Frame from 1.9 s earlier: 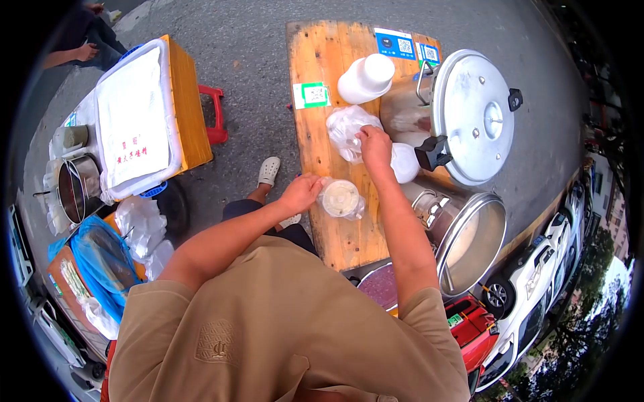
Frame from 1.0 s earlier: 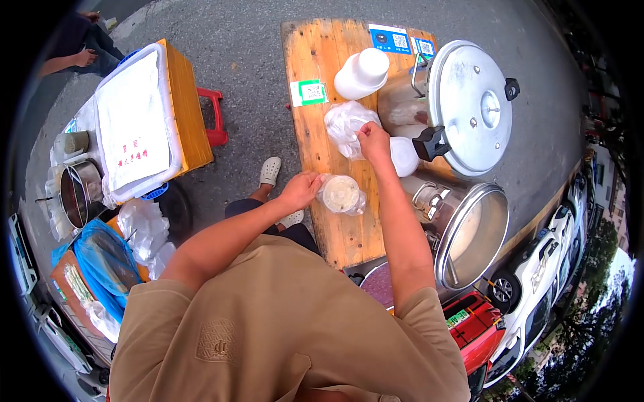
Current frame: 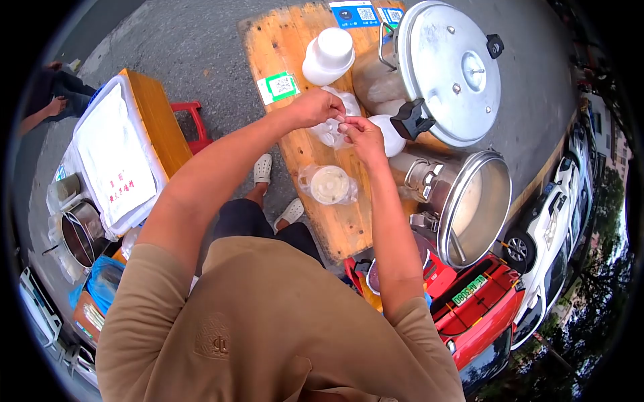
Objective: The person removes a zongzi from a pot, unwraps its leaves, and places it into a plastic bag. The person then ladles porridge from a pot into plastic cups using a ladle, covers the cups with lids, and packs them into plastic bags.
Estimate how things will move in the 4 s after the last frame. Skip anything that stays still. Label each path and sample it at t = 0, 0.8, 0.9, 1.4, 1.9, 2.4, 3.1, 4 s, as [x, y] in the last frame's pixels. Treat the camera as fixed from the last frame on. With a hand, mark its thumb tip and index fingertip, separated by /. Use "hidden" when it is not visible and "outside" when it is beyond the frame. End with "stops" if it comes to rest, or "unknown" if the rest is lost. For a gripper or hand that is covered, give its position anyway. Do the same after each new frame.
clear plastic carrier bag: [328, 186] [319, 185] [323, 185] [337, 185] [335, 201] [343, 204] [337, 197] [327, 197]
small clear plastic spoon: [341, 120] [324, 176] hidden hidden hidden hidden hidden hidden
left hand: [337, 116]/[341, 112] [313, 165]/[302, 158] [314, 171]/[304, 170] [328, 171]/[323, 173] [315, 206]/[316, 198] [336, 216]/[339, 207] [346, 215]/[345, 212] [345, 184]/[345, 187]
right hand: [342, 125]/[342, 121] [331, 186]/[329, 178] [325, 189]/[323, 181] [357, 187]/[355, 187] [361, 214]/[360, 207] [363, 213]/[364, 205] [352, 218]/[350, 211] [334, 212]/[329, 207]

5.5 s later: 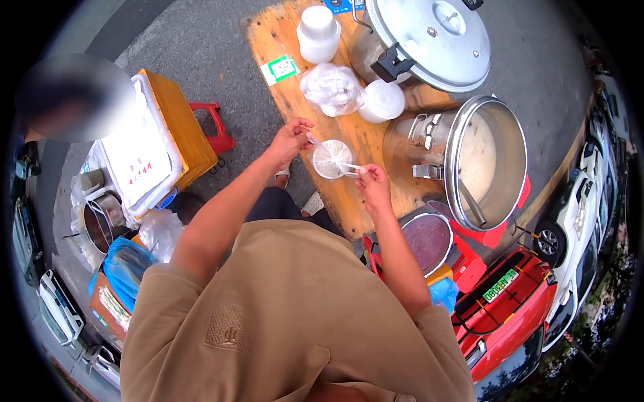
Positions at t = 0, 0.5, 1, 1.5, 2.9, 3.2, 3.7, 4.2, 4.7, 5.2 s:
lidded plastic cup of porridge: [331, 159] [331, 159] [339, 167] [305, 209] [87, 158] [85, 158] [69, 130] [69, 130] hidden hidden
clear plastic carrier bag: [333, 160] [338, 160] [340, 162] [318, 187] [90, 153] [86, 155] [68, 128] [68, 128] hidden hidden
long metal ladle: [470, 202] [470, 202] [470, 202] [470, 202] [470, 202] [470, 202] [470, 202] [470, 202] [466, 192] [494, 196]
left hand: [311, 135]/[312, 127] [310, 137]/[311, 129] [321, 143]/[319, 138] [322, 175]/[333, 169] [187, 249]/[189, 248] [214, 245]/[217, 244] [172, 222]/[175, 222] [223, 188]/[225, 186] [284, 67]/[279, 55] [327, 29]/[330, 4]
right hand: [362, 168]/[364, 168] [373, 168]/[374, 166] [369, 166]/[372, 162] [327, 180]/[329, 164] [90, 143]/[92, 141] [86, 145]/[89, 141] [122, 149]/[126, 144] [327, 167]/[329, 161] [469, 207]/[478, 199] [497, 230]/[504, 227]

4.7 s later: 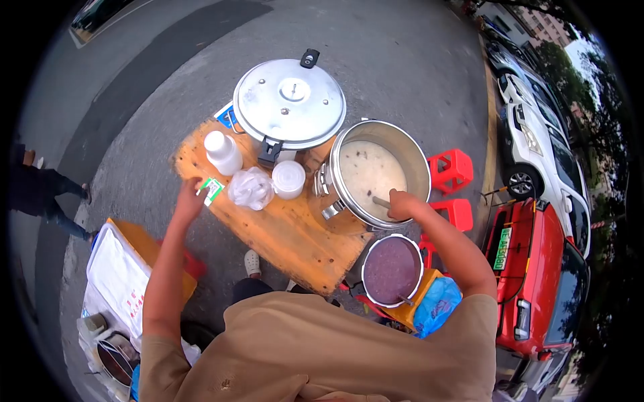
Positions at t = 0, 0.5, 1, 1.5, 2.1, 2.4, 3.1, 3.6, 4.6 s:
long metal ladle: [382, 203] [396, 191] [379, 189] [384, 188] [396, 190] [423, 185] [449, 175] [450, 180] [439, 173]
clear plastic cup: hidden [222, 142] [214, 138] [198, 137] [276, 162] [347, 155] [388, 153] [377, 159] [352, 156]
left hand: [207, 189]/[200, 181] [222, 148]/[217, 128] [213, 146]/[210, 122] [190, 138]/[182, 128] [246, 156]/[262, 147] [335, 137]/[333, 141] [373, 137]/[374, 145] [365, 137]/[373, 146] [327, 136]/[345, 142]
right hand: [390, 212]/[395, 201] [412, 211]/[419, 205] [390, 208]/[397, 208] [408, 220]/[412, 217] [421, 221]/[425, 220] [456, 224]/[458, 221] [483, 227]/[489, 217] [477, 238]/[483, 232] [477, 229]/[480, 222]

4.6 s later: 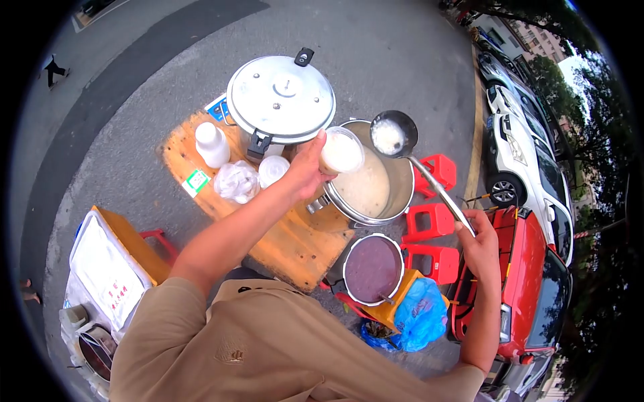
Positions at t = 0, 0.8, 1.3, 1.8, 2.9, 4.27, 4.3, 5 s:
long metal ladle: [424, 172] [422, 181] [383, 196] [366, 211] [382, 206] stops
clear plastic cup: [340, 152] [350, 159] [298, 193] [270, 225] [252, 232] [255, 231] [255, 231] [261, 233]
clear round plastic lid: hidden hidden hidden hidden hidden [259, 214] [258, 218] [263, 233]
left hand: [318, 130]/[334, 138] [330, 137]/[349, 146] [274, 173]/[304, 171] [249, 211]/[273, 206] [209, 232]/[222, 239] [247, 208]/[250, 209] [246, 212]/[248, 213] [253, 228]/[253, 231]
right hand: [459, 224]/[462, 218] [447, 235]/[451, 229] [403, 219]/[408, 212] [349, 227]/[350, 210] [255, 241]/[254, 216] [272, 212]/[274, 210] [273, 216]/[275, 213] [281, 233]/[279, 224]

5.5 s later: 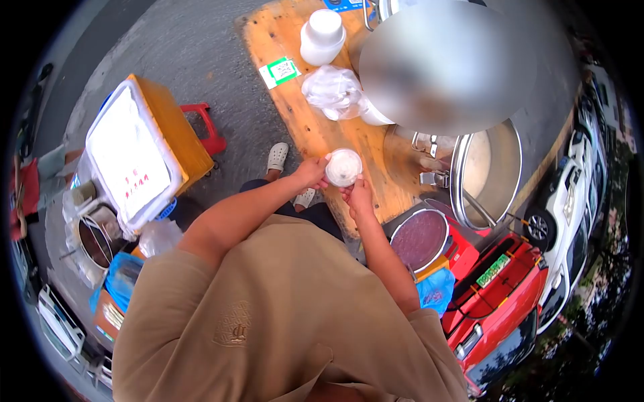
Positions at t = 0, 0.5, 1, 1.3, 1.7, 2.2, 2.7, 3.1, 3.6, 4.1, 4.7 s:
clear plastic carrier bag: hidden hidden hidden hidden hidden hidden hidden hidden [243, 337] [211, 356] [203, 289]
white towel with red lettering: [128, 156] [128, 156] [128, 156] [130, 156] [131, 182] [128, 157] stops
left hand: [329, 158]/[329, 170] [332, 177]/[328, 174] [176, 174]/[167, 166] [149, 187]/[148, 180] [138, 221]/[126, 214] [209, 315]/[206, 311] [239, 333]/[241, 332] [258, 322]/[253, 321] [247, 343]/[244, 340] [212, 361]/[208, 353] [173, 285]/[175, 280]
right hand: [359, 175]/[351, 177] [342, 184]/[344, 182] [324, 229]/[325, 227] [294, 244]/[296, 243] [223, 252]/[225, 249] [191, 280]/[192, 273] [192, 281]/[194, 278] [199, 288]/[200, 284] [209, 289]/[210, 286] [219, 355]/[211, 347] [196, 273]/[203, 278]

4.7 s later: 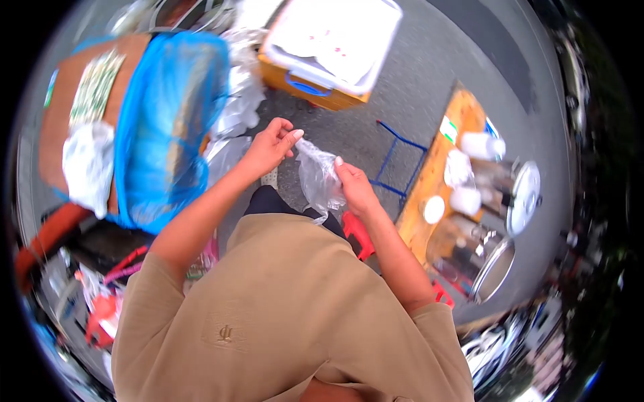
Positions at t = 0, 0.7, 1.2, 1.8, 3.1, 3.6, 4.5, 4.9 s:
clear plastic cup: [433, 209] [433, 209] [433, 209] [433, 209] [433, 209] [434, 208] [441, 197] [437, 198]
clear round plastic lid: [434, 209] [434, 209] [434, 209] [434, 209] [434, 209] [435, 206] [442, 196] [438, 197]
clear plastic carrier bag: [320, 179] [401, 204] [427, 226] [450, 220] [444, 203] [431, 169] [439, 197] [443, 195]
left hand: [301, 138]/[294, 137] [406, 171]/[406, 175] [424, 219]/[421, 212] [438, 219]/[443, 224] [447, 178]/[447, 182] [427, 149]/[425, 149] [435, 186]/[434, 188] [440, 190]/[438, 188]
right hand: [338, 161]/[325, 170] [399, 218]/[392, 223] [436, 236]/[428, 239] [445, 228]/[453, 223] [452, 226]/[451, 219] [432, 213]/[451, 203] [440, 201]/[458, 191] [441, 201]/[459, 199]

